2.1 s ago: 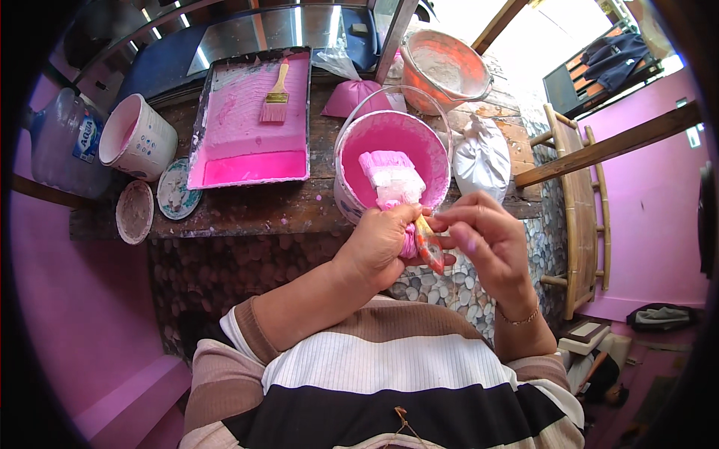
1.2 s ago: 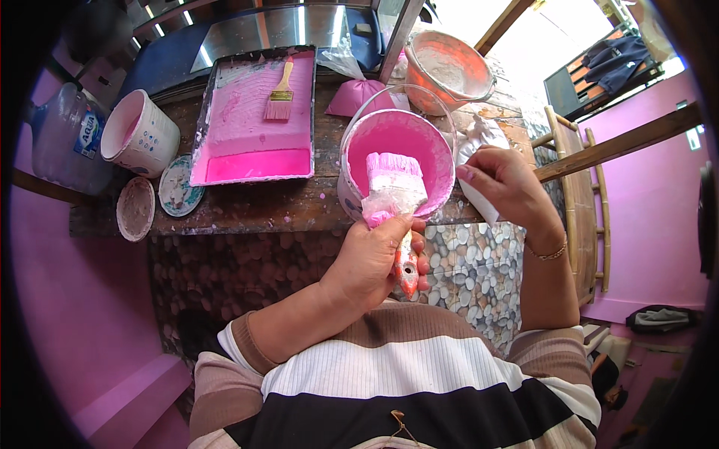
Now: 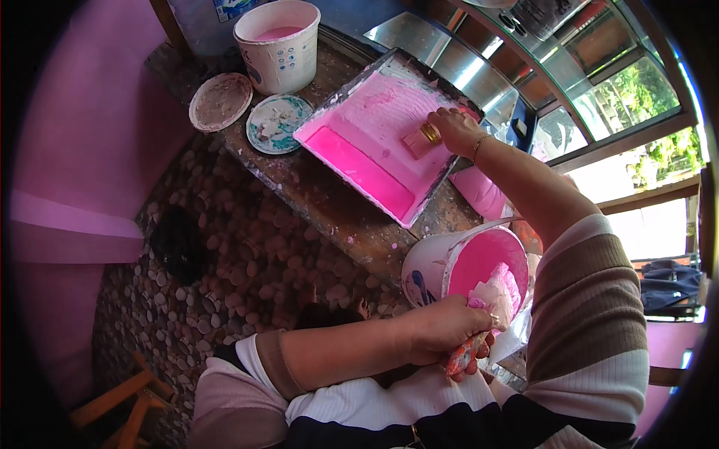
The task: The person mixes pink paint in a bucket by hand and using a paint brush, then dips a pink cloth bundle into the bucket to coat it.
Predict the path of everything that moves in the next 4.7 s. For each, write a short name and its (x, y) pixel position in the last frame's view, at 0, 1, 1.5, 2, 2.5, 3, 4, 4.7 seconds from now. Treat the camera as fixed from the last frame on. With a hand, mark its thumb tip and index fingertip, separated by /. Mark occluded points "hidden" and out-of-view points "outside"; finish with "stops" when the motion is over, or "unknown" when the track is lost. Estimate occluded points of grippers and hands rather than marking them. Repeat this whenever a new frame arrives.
large paint brush with orange-tipped handle: (486, 311) (491, 308) (473, 304) (469, 308) (478, 309) (470, 295) (470, 286) (464, 276)
small wooden paint brush with gold ferrule: (433, 132) (550, 322) (501, 297) (530, 308) (510, 284) (507, 290) (510, 318) (500, 293)
crumpled pink-stained plastic bundle: (485, 299) (478, 304) (461, 300) (455, 299) (463, 300) (456, 285) (447, 311) (448, 300)
left hand: (498, 320)/(493, 339) (497, 321)/(492, 337) (482, 319)/(476, 328) (472, 318)/(466, 330) (479, 320)/(468, 330) (471, 302)/(467, 318) (438, 314)/(438, 307) (445, 308)/(438, 295)
right hand: (446, 136)/(429, 121) (556, 353)/(560, 326) (508, 330)/(505, 319) (530, 320)/(530, 323) (511, 292)/(512, 300) (510, 299)/(511, 307) (516, 350)/(517, 340) (499, 329)/(503, 318)

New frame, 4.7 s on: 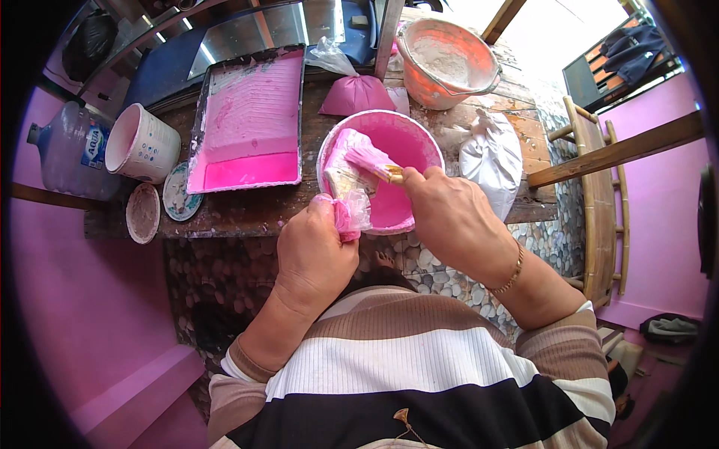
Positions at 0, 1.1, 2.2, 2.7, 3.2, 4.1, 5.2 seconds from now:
large paint brush with orange-tipped handle: (345, 184) (361, 191) (354, 201) (348, 201) (349, 208) stops
small wooden paint brush with gold ferrule: (390, 172) (402, 150) (435, 156) (410, 167) (407, 175) (433, 181) (443, 162)
crumpled pink-stained plastic bundle: (348, 214) (356, 221) (314, 217) (296, 209) (298, 220) (298, 225) (301, 228)
left hand: (352, 223)/(335, 217) (350, 227)/(337, 222) (337, 230)/(328, 221) (317, 226)/(334, 229) (311, 231)/(341, 237) (319, 237)/(343, 244) (322, 240)/(339, 242)
right hand: (425, 202)/(424, 189) (422, 154)/(425, 159) (453, 166)/(452, 163) (442, 182)/(436, 177) (438, 187)/(440, 185) (459, 176)/(458, 176) (469, 184)/(462, 166)

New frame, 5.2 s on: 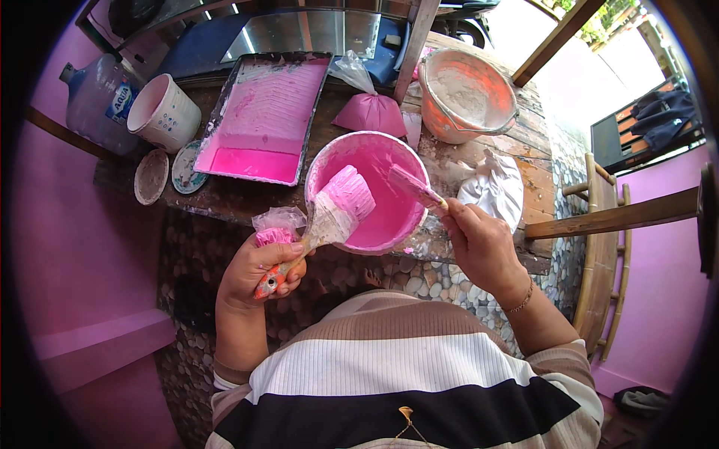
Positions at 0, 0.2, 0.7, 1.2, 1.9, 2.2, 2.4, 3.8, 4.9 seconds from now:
large paint brush with orange-tipped handle: (328, 222) (329, 221) (328, 214) (322, 217) (308, 205) (308, 189) (310, 197) (281, 178) (260, 196)
small wooden paint brush with gold ferrule: (427, 194) (425, 193) (423, 204) (433, 194) (423, 213) (446, 171) (421, 192) (407, 210) (373, 140)
crumpled pink-stained plastic bundle: (277, 227) (280, 226) (279, 230) (271, 242) (268, 241) (274, 232) (273, 239) (253, 234) (232, 250)
left hand: (294, 243)/(311, 248) (299, 240)/(309, 247) (306, 248)/(303, 243) (304, 263)/(298, 246) (303, 251)/(292, 236) (302, 243)/(297, 232) (303, 245)/(295, 228) (294, 235)/(285, 219) (276, 249)/(266, 233)
right hand: (448, 221)/(446, 201) (449, 224)/(446, 201) (440, 228)/(443, 211) (463, 235)/(456, 203) (442, 233)/(452, 222) (446, 207)/(458, 202) (437, 218)/(447, 205) (433, 233)/(437, 214) (405, 162)/(401, 141)

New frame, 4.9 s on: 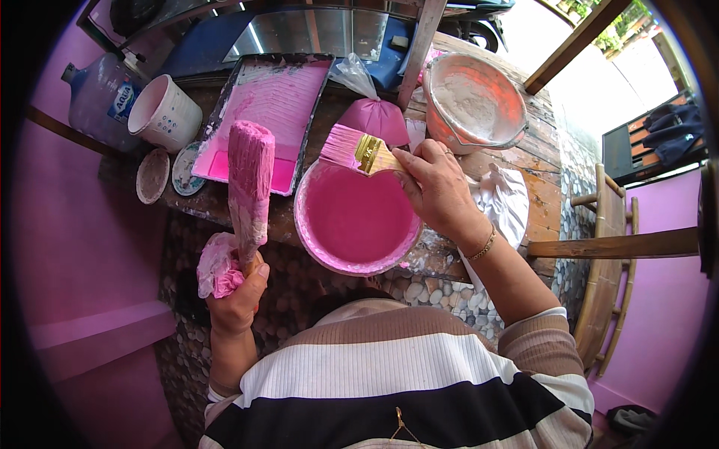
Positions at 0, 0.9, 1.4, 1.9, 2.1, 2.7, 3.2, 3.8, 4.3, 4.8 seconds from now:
large paint brush with orange-tipped handle: (248, 213) (252, 190) (250, 190) (241, 192) (244, 193) (266, 218) (350, 219) (413, 256) (400, 262) (388, 253)
crumpled pink-stained plastic bundle: (220, 267) (227, 253) (226, 259) (222, 262) (221, 266) (224, 269) (320, 261) (226, 266) (203, 301) (204, 296)
left hand: (263, 267)/(253, 252) (272, 257)/(258, 243) (272, 261)/(259, 245) (268, 263)/(258, 249) (268, 265)/(254, 250) (274, 282)/(259, 253) (332, 280)/(313, 259) (240, 278)/(242, 269) (214, 305)/(214, 303) (216, 301)/(216, 301)
right hand: (403, 179)/(400, 156) (507, 176)/(509, 172) (520, 157)/(525, 162) (478, 176)/(487, 178) (487, 177)/(494, 182) (484, 191)/(478, 199) (358, 294)/(350, 260) (414, 296)/(415, 282) (399, 295)/(405, 290) (391, 284)/(398, 285)

